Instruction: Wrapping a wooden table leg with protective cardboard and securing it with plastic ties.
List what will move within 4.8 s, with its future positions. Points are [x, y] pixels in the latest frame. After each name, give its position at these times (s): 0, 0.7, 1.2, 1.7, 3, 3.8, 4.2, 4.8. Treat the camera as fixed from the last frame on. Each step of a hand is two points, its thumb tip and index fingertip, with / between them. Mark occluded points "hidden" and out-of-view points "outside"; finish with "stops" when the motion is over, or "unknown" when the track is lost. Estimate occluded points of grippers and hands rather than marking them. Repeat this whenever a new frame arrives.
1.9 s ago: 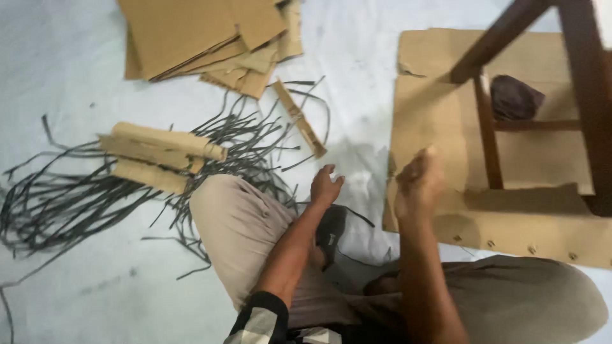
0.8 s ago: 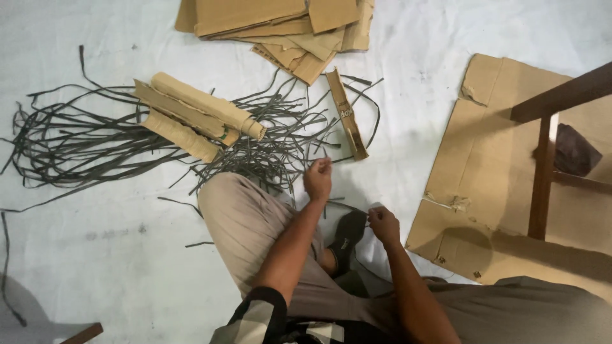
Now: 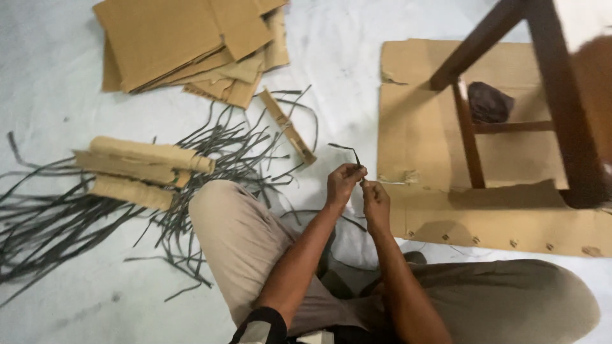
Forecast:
black plastic tie: [360, 168] [456, 209] [551, 230] [564, 219] [578, 219] [547, 221] [549, 219] [542, 217]
left hand: [367, 170]/[361, 167] [454, 201]/[451, 195] [513, 213]/[529, 185] [545, 212]/[542, 208] [521, 218]/[528, 200] [524, 223]/[541, 201] [526, 193]/[521, 193] [526, 187]/[524, 189]
right hand: [368, 181]/[363, 185] [463, 214]/[460, 219] [529, 229]/[554, 225] [532, 209]/[555, 214] [594, 229]/[573, 225] [524, 209]/[551, 215] [524, 207]/[543, 206] [528, 206]/[545, 210]

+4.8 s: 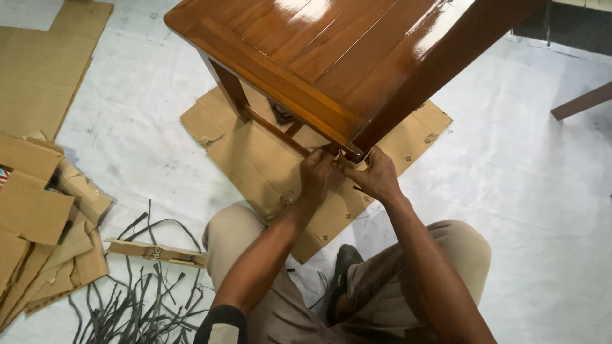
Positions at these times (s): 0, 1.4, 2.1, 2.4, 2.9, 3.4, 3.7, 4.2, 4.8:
black plastic tie: [358, 164] [349, 164] [346, 163] [342, 171] [338, 170] [338, 173] stops
left hand: [333, 150]/[334, 151] [339, 163]/[335, 162] [338, 166]/[336, 165] [336, 169]/[334, 170] [336, 173]/[335, 172] [339, 182]/[338, 179] [339, 185]/[339, 180] [339, 185]/[343, 174] [338, 168]/[336, 159]
right hand: [340, 169]/[353, 160] [348, 164]/[366, 153] [350, 164]/[362, 165] [354, 168]/[351, 175] [344, 172]/[343, 175] [345, 172]/[346, 183] [343, 174]/[347, 178] [347, 174]/[345, 176] [350, 182]/[348, 178]

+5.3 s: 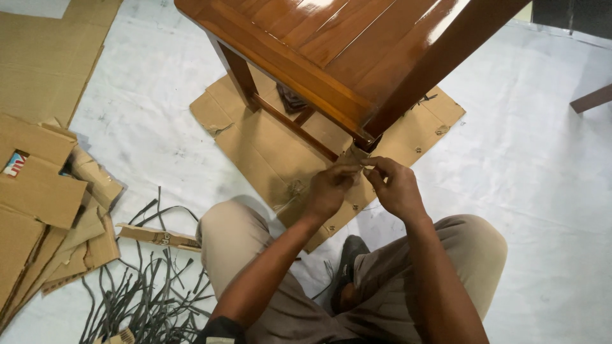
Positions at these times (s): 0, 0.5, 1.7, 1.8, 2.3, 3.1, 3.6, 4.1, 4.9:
black plastic tie: [361, 166] [359, 166] [353, 156] [355, 156] [357, 163] [357, 156] [356, 157] [357, 153] [356, 161]
left hand: [355, 177]/[359, 168] [358, 176]/[359, 174] [357, 162]/[358, 158] [357, 165]/[358, 159] [351, 170]/[351, 170] [340, 158]/[343, 161] [339, 160]/[344, 161] [341, 169]/[352, 163] [352, 172]/[354, 174]
right hand: [368, 174]/[364, 165] [365, 172]/[364, 169] [364, 166]/[362, 165] [364, 167]/[362, 166] [364, 172]/[365, 164] [369, 161]/[372, 156] [370, 161]/[370, 156] [367, 154]/[370, 152] [358, 166]/[358, 158]

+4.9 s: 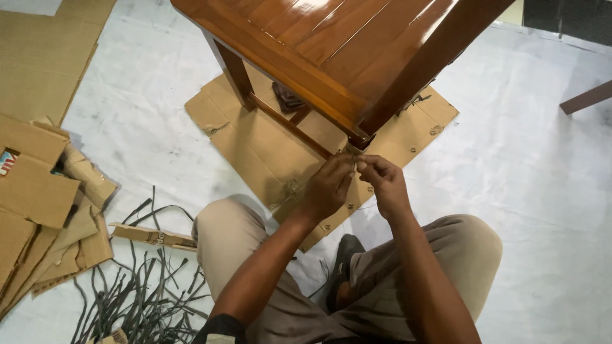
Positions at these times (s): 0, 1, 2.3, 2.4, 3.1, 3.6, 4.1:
left hand: [352, 172]/[354, 174] [352, 163]/[359, 159] [353, 159]/[355, 157] [353, 159]/[354, 159] [351, 160]/[353, 158] [355, 160]/[354, 156] [352, 154]/[352, 153]

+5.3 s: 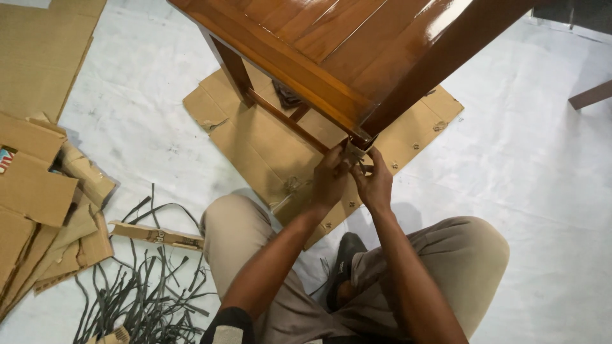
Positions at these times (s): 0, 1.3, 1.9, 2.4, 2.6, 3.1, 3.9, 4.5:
black plastic tie: hidden hidden hidden hidden hidden hidden [202, 277] [226, 219]
left hand: [349, 163]/[347, 145] [316, 179]/[316, 165] [267, 217]/[260, 207] [220, 253]/[209, 248] [192, 275]/[182, 271] [196, 265]/[194, 263] [212, 270]/[204, 272] [238, 226]/[231, 216]
right hand: [351, 168]/[367, 145] [321, 202]/[328, 187] [285, 228]/[288, 219] [259, 250]/[259, 237] [256, 253]/[257, 240] [252, 253]/[253, 242] [252, 251]/[252, 241] [261, 232]/[263, 226]

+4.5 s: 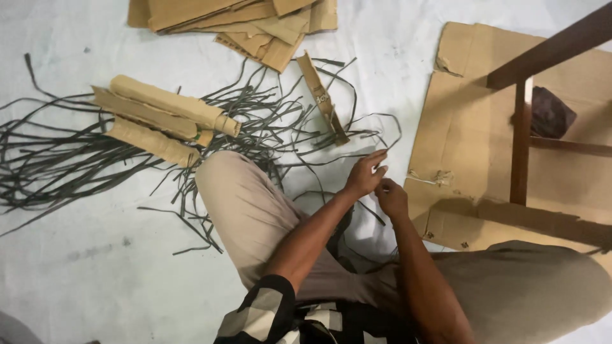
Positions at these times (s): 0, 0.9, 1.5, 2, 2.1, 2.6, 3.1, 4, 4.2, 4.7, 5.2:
black plastic tie: [382, 153] [403, 170] [427, 193] [471, 218] [474, 233] [515, 284] [565, 265] [573, 241] [550, 235] [536, 260] [530, 257]
long curled black plastic tie: [368, 124] [377, 133] [385, 140] [385, 151] stops
left hand: [385, 168]/[388, 156] [404, 170]/[402, 162] [415, 136]/[404, 125] [470, 200]/[463, 200] [475, 206]/[474, 201] [528, 243]/[556, 228] [540, 229]/[575, 219] [547, 209]/[543, 209] [511, 212]/[501, 209] [516, 249]/[510, 245] [526, 257]/[513, 253]
right hand: [376, 186]/[378, 184] [401, 183]/[405, 171] [429, 191]/[423, 192] [476, 227]/[471, 230] [489, 243]/[482, 242] [569, 269]/[562, 265] [560, 255]/[560, 254] [569, 256]/[563, 257] [571, 264]/[561, 259] [544, 271]/[537, 268] [529, 264]/[521, 260]

